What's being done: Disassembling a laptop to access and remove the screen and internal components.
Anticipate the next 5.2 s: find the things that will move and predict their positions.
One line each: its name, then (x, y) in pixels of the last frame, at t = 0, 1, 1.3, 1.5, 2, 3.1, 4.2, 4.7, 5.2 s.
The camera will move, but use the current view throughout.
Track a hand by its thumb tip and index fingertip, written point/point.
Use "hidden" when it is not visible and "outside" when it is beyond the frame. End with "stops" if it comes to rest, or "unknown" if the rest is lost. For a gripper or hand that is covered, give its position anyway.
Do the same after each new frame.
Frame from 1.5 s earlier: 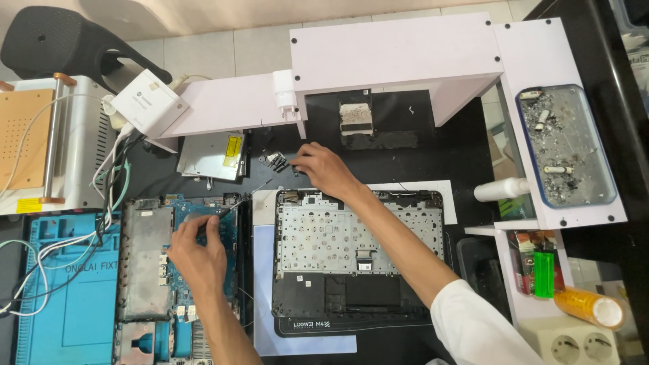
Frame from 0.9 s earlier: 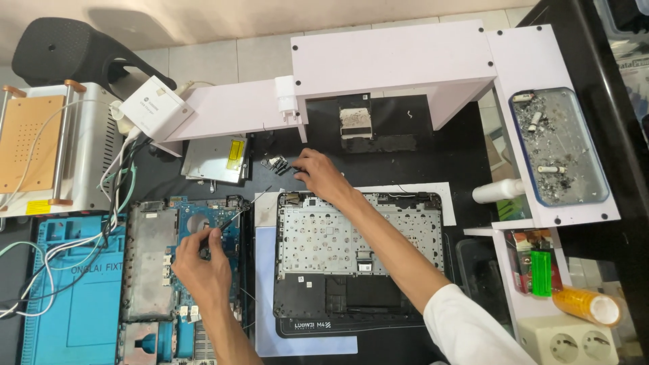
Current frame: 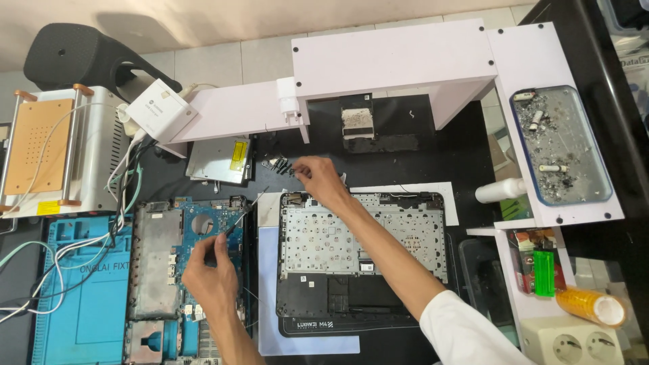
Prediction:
black-handled screwdriver: (237, 221) (265, 227) (264, 226) (266, 227) stops
small silver metal bracket: (344, 178) (343, 175) (405, 165) (437, 163) (455, 153) stops
left hand: (221, 235)/(217, 237) (267, 243)/(260, 253) (267, 244)/(260, 254) (268, 246)/(259, 253) (283, 251)/(269, 244) (308, 261)/(298, 249) (358, 339)/(336, 288) (327, 323)/(322, 284) (329, 321)/(323, 285)
right hand: (297, 175)/(292, 168) (347, 174)/(349, 173) (413, 162)/(413, 161) (446, 162)/(448, 162) (438, 181)/(444, 175) (378, 267)/(382, 249) (376, 321)/(376, 302) stops

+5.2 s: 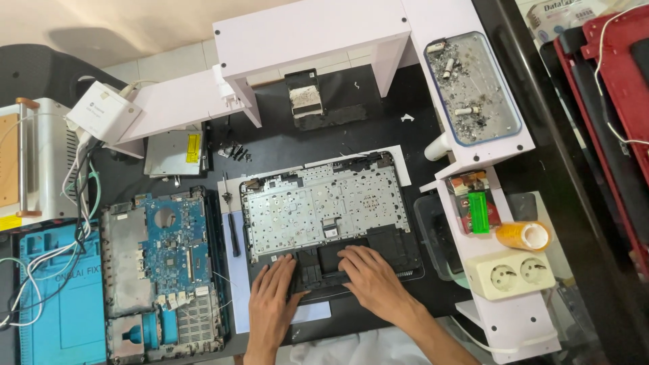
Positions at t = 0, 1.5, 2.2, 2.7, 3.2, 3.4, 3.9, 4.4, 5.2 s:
black-handled screwdriver: (231, 216) (199, 190) (206, 183) (215, 174) stops
left hand: (303, 294)/(291, 260) (182, 191)/(178, 193) (192, 188)/(190, 185) (202, 182)/(209, 171) (218, 170)/(207, 167) (205, 172)/(208, 160) (216, 173)/(205, 168) (208, 177)/(205, 160) (208, 176)/(204, 166)
right hand: (348, 286)/(346, 270) (262, 197)/(251, 187) (265, 199)/(250, 187) (263, 199)/(248, 187) (262, 199)/(248, 186) (262, 198)/(250, 184) (262, 198)/(258, 191) (261, 197)/(258, 187) (271, 194)/(262, 184)

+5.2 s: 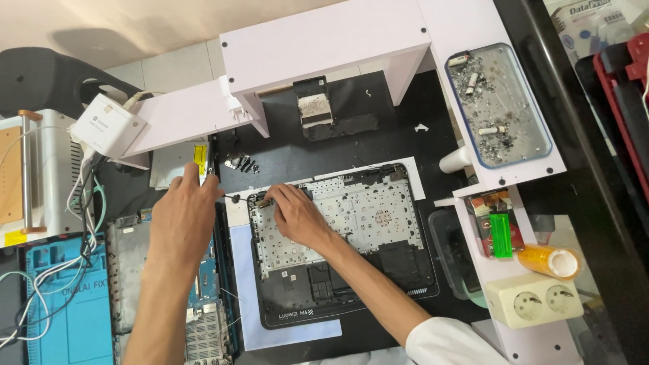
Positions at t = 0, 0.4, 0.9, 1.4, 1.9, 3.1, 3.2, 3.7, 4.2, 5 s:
black-handled screwdriver: (219, 196) (219, 194) (225, 196) (228, 207) (211, 205) (216, 201) (216, 200) (217, 200) (220, 201) (216, 217)
left hand: (214, 197)/(209, 185) (217, 189)/(201, 188) (221, 193)/(204, 196) (229, 200)/(211, 207) (208, 202)/(193, 200) (217, 200)/(207, 198) (205, 201)/(209, 185) (218, 202)/(207, 200) (219, 200)/(208, 197) (198, 218)/(187, 226)
right hand: (279, 210)/(270, 199) (269, 211)/(267, 192) (273, 203)/(273, 199) (263, 200)/(258, 201) (263, 216)/(258, 196) (271, 213)/(267, 204) (270, 213)/(266, 204) (269, 212)/(266, 204) (268, 212)/(266, 205) (269, 204)/(267, 202)

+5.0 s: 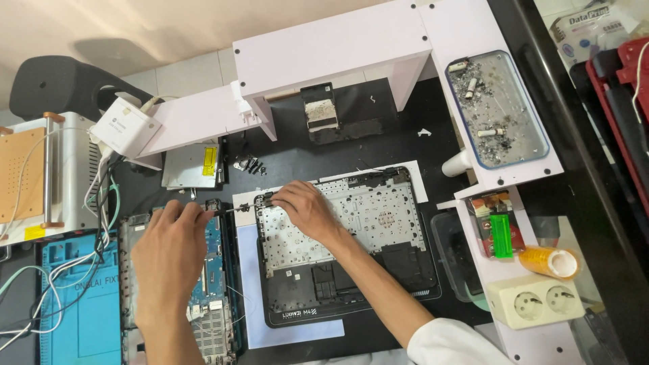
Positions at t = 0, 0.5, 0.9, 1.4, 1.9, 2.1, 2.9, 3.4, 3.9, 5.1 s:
black-handled screwdriver: (225, 211) (245, 216) (231, 232) (240, 241) (239, 244) (246, 247) stops
left hand: (208, 211)/(198, 219) (244, 213)/(236, 218) (222, 243)/(218, 247) (241, 253)/(234, 262) (246, 258)/(236, 268) (256, 260)/(239, 259) (338, 313)/(323, 280) (340, 307)/(324, 278) (340, 306)/(322, 277) (334, 305)/(317, 274)
right hand: (276, 202)/(274, 200) (277, 211)/(271, 208) (296, 203)/(293, 183) (338, 287)/(335, 264) (354, 307)/(348, 292) (353, 309)/(352, 295) (352, 310)/(349, 293) (359, 344)/(348, 328) (344, 291)/(340, 263) (336, 279)/(336, 253)

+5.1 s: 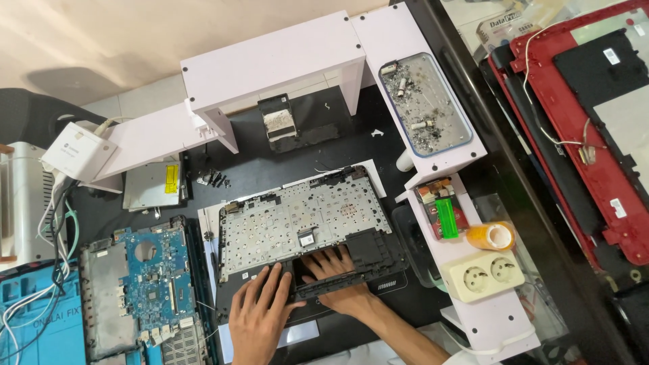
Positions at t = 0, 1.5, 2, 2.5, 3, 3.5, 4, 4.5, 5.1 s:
laptop keyboard palmrest with metal backplate: (308, 239) (297, 216) (292, 196) (290, 178) (294, 166) (292, 161) (288, 156) (290, 159) (300, 226)
left hand: (303, 303)/(284, 274) (276, 259)/(257, 238) (264, 222)/(251, 206) (256, 191)/(242, 184) (249, 162)/(236, 163) (245, 144)/(229, 148) (244, 130)/(223, 138) (245, 136)/(226, 143) (284, 278)/(267, 260)

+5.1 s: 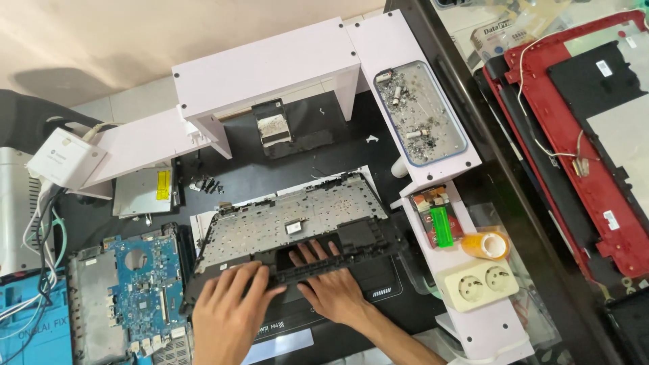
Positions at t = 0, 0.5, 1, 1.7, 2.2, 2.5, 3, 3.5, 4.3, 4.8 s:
laptop keyboard palmrest with metal backplate: (295, 234) (309, 251) (303, 255) (302, 252) (304, 252) (302, 254) (302, 250) (298, 256) (300, 272) (281, 261)
left hand: (278, 287)/(261, 269) (305, 319)/(289, 301) (302, 318)/(288, 302) (250, 308)/(232, 297) (230, 304)/(216, 293) (223, 308)/(217, 293) (218, 304)/(213, 286) (209, 310)/(207, 290) (213, 335)/(207, 314) (212, 337)/(197, 318)
right hand: (300, 287)/(297, 254) (315, 300)/(310, 273) (355, 299)/(356, 279) (369, 264)/(389, 234) (375, 257)/(382, 242) (382, 260)/(383, 247) (396, 262)/(387, 243) (393, 277)/(384, 248) (397, 298)/(389, 264) (381, 252)/(366, 231)

